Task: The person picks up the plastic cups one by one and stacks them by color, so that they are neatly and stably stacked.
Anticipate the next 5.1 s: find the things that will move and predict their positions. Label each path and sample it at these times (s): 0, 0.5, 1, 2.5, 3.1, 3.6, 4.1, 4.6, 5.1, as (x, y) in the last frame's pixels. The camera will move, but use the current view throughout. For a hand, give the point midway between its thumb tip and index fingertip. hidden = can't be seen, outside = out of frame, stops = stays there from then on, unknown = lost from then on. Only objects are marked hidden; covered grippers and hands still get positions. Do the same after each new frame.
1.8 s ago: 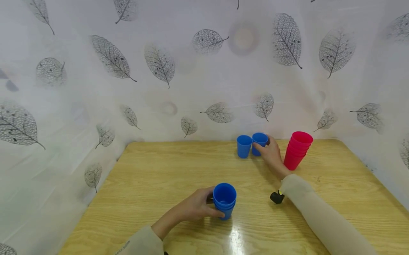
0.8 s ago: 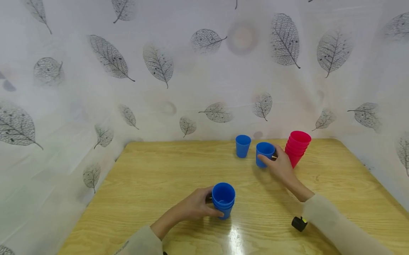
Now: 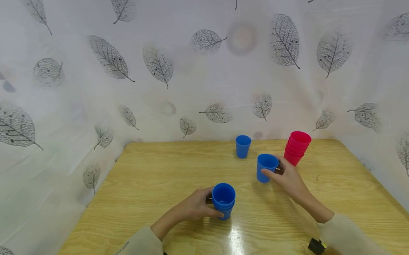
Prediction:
blue plastic cup: (267, 168) (267, 177) (261, 186) (234, 182) (226, 180) (227, 179) (225, 183) (227, 184) (223, 195)
right hand: (266, 163) (265, 172) (260, 181) (233, 177) (224, 174) (225, 173) (223, 178) (225, 180) (227, 181)

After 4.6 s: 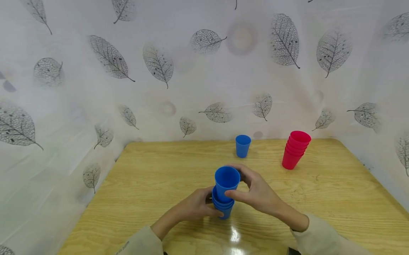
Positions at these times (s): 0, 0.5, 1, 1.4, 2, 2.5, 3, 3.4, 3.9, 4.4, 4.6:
blue plastic cup: (227, 183) (223, 194) stops
right hand: (225, 180) (227, 180) (234, 177) (242, 172) (252, 165) (257, 160) (258, 154) (256, 149) (252, 146) (247, 143) (245, 142)

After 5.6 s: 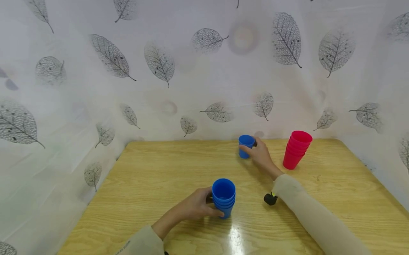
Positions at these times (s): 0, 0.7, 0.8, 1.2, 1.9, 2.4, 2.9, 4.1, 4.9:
blue plastic cup: (246, 147) (246, 149) (246, 150) (250, 155) (256, 164) (260, 174) (263, 182) (250, 185) (234, 175)
right hand: (244, 142) (243, 144) (243, 145) (248, 151) (255, 161) (258, 169) (260, 176) (247, 181) (230, 171)

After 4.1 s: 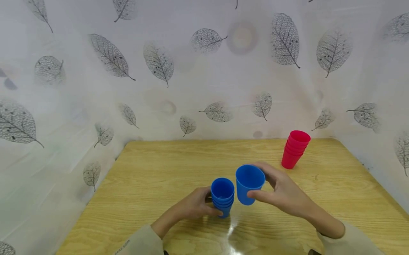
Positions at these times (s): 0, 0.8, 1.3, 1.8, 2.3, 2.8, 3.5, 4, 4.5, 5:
blue plastic cup: (249, 184) (233, 174) (227, 176) (226, 178) (227, 179) (227, 182) (222, 190) (217, 183) (210, 175) (206, 167)
stack of blue plastic cups: (223, 205) (223, 205) (223, 205) (223, 205) (223, 206) (223, 206) (223, 205) (218, 198) (212, 190) (207, 181)
left hand: (225, 203) (225, 202) (225, 202) (225, 202) (225, 203) (225, 203) (225, 201) (220, 194) (214, 186) (209, 177)
right hand: (246, 180) (229, 170) (223, 171) (223, 173) (224, 175) (226, 176) (232, 176) (247, 177) (260, 173) (268, 174)

